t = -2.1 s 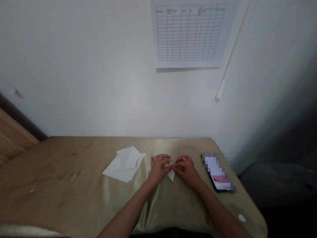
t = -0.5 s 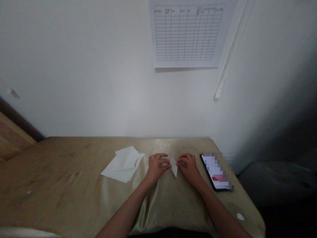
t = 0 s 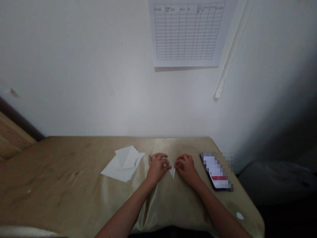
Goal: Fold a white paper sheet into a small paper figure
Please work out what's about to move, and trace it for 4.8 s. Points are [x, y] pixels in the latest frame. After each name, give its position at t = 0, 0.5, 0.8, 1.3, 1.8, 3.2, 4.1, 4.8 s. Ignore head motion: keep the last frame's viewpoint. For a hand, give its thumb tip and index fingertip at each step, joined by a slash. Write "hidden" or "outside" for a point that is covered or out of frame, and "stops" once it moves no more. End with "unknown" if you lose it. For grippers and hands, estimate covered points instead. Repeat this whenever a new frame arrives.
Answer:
small folded white paper: [172, 169] [172, 170] [172, 170] [171, 167] [169, 164] stops
left hand: [170, 167]/[169, 167] [170, 168]/[168, 163] [170, 168]/[168, 163] [166, 165]/[167, 166] [166, 162]/[166, 162] [164, 159]/[165, 155] [166, 167]/[167, 166] [158, 158]/[159, 158]
right hand: [176, 166]/[175, 166] [171, 169]/[174, 165] [171, 171]/[175, 166] [174, 172]/[174, 160] [173, 170]/[170, 169] [177, 167]/[172, 169] stops

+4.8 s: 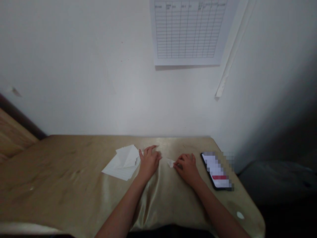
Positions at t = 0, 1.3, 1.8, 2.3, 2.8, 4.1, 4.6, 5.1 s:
left hand: [159, 157]/[159, 157] [173, 169]/[175, 160] [173, 167]/[176, 159] unknown

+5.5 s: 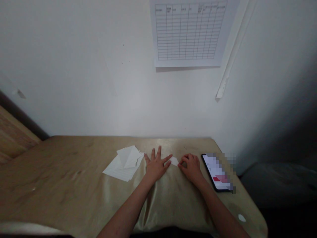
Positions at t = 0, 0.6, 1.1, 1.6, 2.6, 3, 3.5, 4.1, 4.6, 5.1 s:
small folded white paper: [174, 161] [173, 161] [171, 161] [170, 163] [183, 155] [175, 159] [174, 163] stops
left hand: [171, 162]/[171, 154] [168, 163]/[169, 156] [168, 164]/[165, 153] [166, 163]/[166, 158] [164, 159]/[165, 157] [167, 161]/[168, 158] [171, 167]/[173, 161] [173, 167]/[174, 163] [172, 164]/[173, 162] [171, 168]/[173, 167]
right hand: [180, 165]/[180, 165] [181, 163]/[181, 164] [179, 164]/[180, 163] [179, 165]/[179, 164] [187, 158]/[185, 157] [182, 161]/[177, 158] [179, 165]/[174, 160] [178, 165]/[175, 164] stops

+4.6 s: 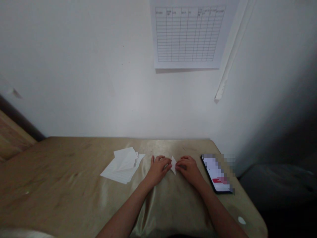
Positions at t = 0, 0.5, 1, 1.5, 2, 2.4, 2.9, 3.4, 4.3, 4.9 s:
left hand: [171, 165]/[172, 164] [170, 170]/[172, 168] [173, 173]/[172, 171] [174, 173]/[174, 172] [174, 173]/[174, 172] [174, 172]/[174, 172] [174, 171]/[174, 171] [172, 167]/[172, 166] stops

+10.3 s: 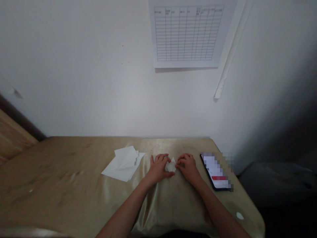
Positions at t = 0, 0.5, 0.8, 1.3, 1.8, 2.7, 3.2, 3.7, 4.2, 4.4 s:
left hand: [173, 175]/[171, 162] [173, 176]/[172, 162] [173, 172]/[172, 162] [170, 162]/[171, 161] [169, 160]/[170, 161] [172, 165]/[172, 164] [172, 164]/[172, 164] [170, 162]/[171, 162] [173, 166]/[173, 159] [173, 166]/[173, 163]

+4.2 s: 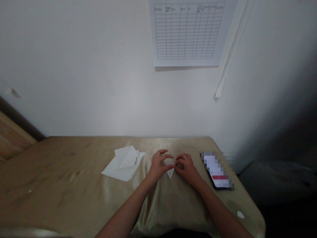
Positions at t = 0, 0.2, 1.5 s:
left hand: [173, 166]/[173, 158] [173, 166]/[173, 163] [167, 157]/[167, 153]

